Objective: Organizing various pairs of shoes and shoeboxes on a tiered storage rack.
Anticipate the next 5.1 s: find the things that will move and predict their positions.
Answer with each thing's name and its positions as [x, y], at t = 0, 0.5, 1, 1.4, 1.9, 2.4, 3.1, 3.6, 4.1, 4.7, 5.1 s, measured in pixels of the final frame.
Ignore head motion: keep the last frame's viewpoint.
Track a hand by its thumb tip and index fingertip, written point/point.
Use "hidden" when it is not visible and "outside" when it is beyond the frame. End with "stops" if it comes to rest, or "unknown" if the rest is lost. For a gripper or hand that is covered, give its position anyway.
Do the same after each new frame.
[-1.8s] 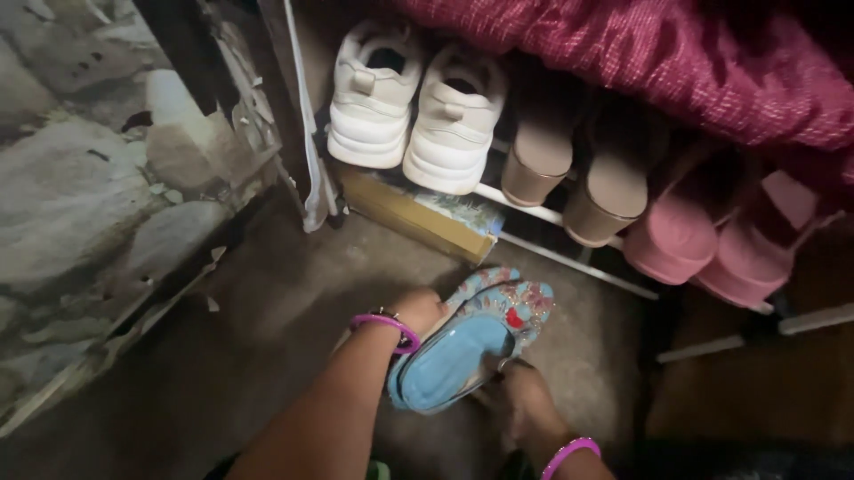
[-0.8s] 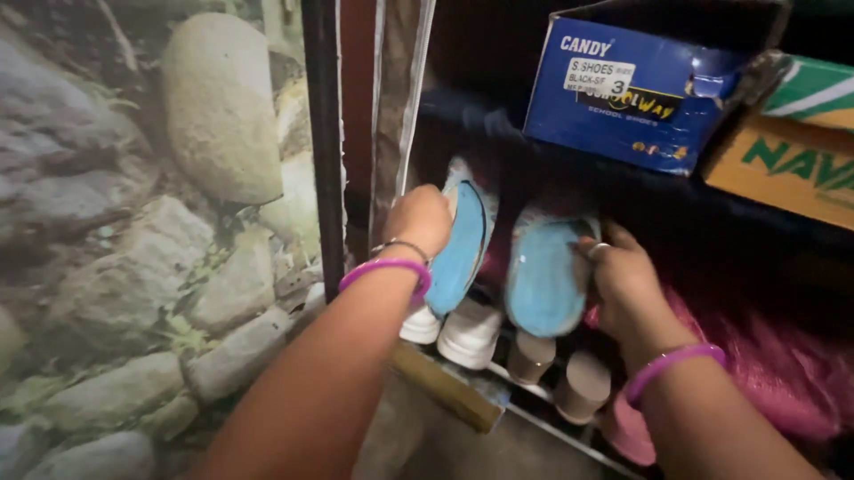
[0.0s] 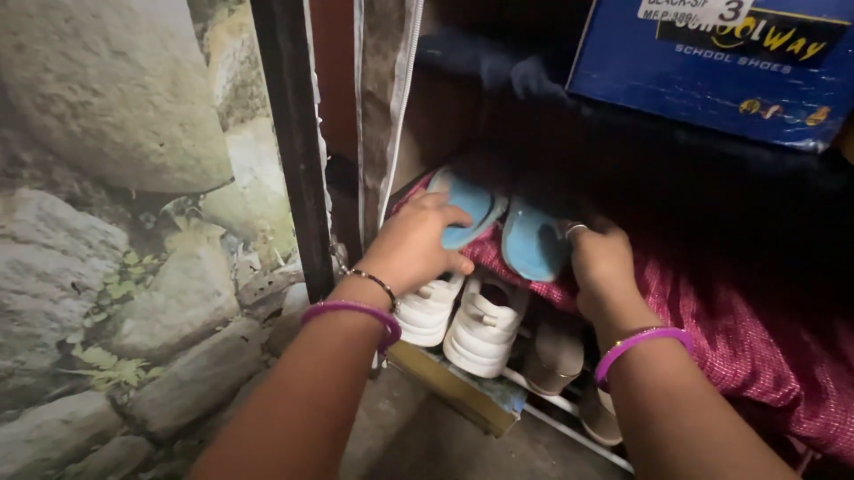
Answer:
blue embroidered flat shoe: [467, 200] [470, 196] [477, 190] [488, 198] [485, 193] [488, 210] [587, 218] stops
blue embroidered flat shoe: [536, 231] [522, 222] [523, 224] [540, 227] [539, 219] [540, 248] [589, 214] stops
left hand: [467, 276]/[467, 216] [473, 263]/[470, 215] [502, 254]/[478, 212] [502, 241]/[480, 202] [484, 237]/[477, 216] [474, 257]/[472, 236] [795, 432]/[847, 326] outside unknown
right hand: [568, 225]/[571, 213] [554, 228]/[560, 219] [553, 232]/[558, 218] [579, 235]/[591, 218] [565, 239]/[572, 225] [569, 251]/[560, 249] outside unknown

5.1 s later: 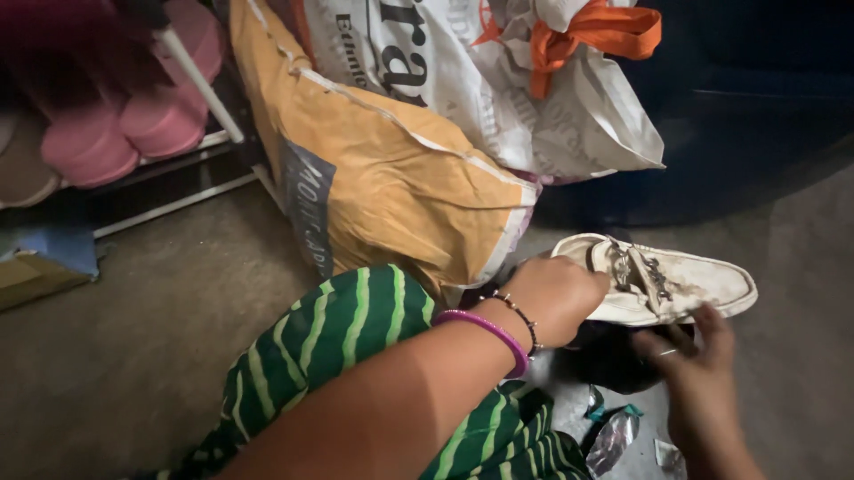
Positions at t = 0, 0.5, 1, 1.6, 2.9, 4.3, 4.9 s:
white loafer: [614, 275] [627, 291] [534, 254] outside outside outside outside
white loafer: [681, 288] [690, 284] [677, 214] [9, 231] [215, 284] [151, 333] [196, 285]
left hand: [574, 309]/[588, 297] [573, 315]/[600, 283] [434, 310]/[463, 243] outside outside [40, 426]/[12, 404] outside
right hand: [634, 344]/[689, 301] [728, 299]/[689, 306] [699, 268]/[693, 191] outside [180, 272]/[178, 287] [131, 338]/[135, 359] [165, 308]/[171, 293]

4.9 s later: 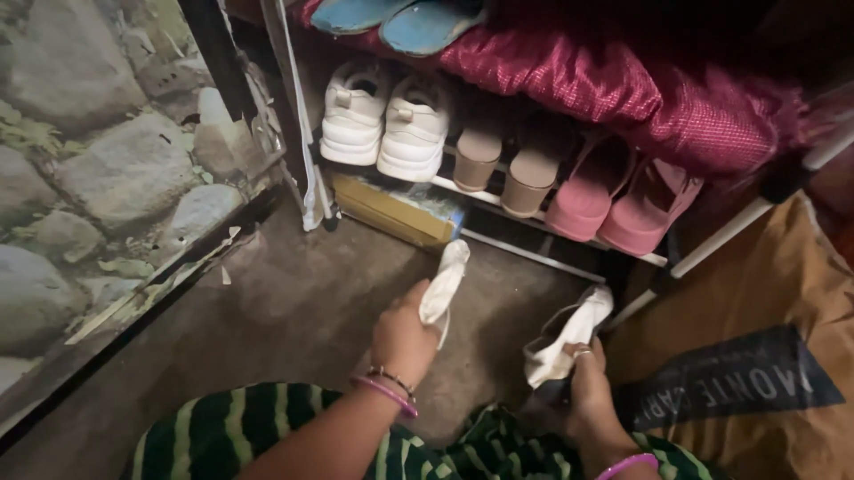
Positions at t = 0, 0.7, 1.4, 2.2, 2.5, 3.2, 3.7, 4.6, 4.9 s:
white loafer: [444, 288] [472, 329] [476, 318] [491, 316] [480, 308] [513, 335] [409, 299] [481, 352] [446, 291]
white loafer: [570, 337] [515, 345] [519, 344] [516, 354] [506, 355] [525, 357] [561, 357] [506, 350] [563, 341]
left hand: [447, 332]/[441, 288] [459, 363]/[459, 320] [445, 340]/[464, 308] [469, 347]/[493, 327] [469, 339]/[488, 321] [472, 351]/[486, 329] [393, 315]/[392, 282] [475, 395]/[462, 351] [452, 348]/[435, 307]
right hand: [565, 346]/[559, 332] [524, 360]/[517, 340] [545, 355]/[525, 345] [534, 364]/[515, 347] [535, 363]/[516, 348] [528, 368]/[512, 343] [567, 361]/[557, 349] [522, 373]/[513, 341] [554, 362]/[553, 330]

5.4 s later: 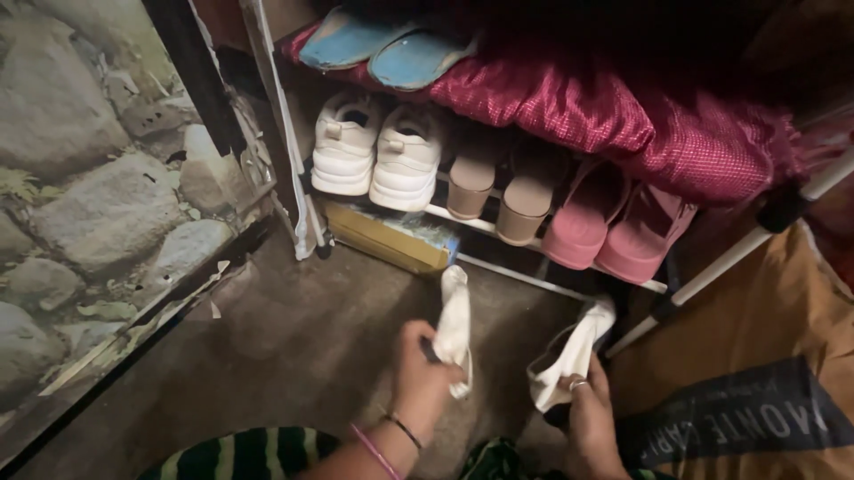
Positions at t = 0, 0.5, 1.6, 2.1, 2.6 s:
white loafer: [454, 329] [459, 334] [481, 350] stops
white loafer: [571, 356] [565, 354] [505, 354] [510, 358] [514, 356]
left hand: [463, 376]/[442, 335] [466, 386]/[448, 347] [474, 397]/[463, 360] stops
right hand: [559, 382]/[560, 347] [559, 387]/[559, 355] [530, 386]/[526, 354] stops

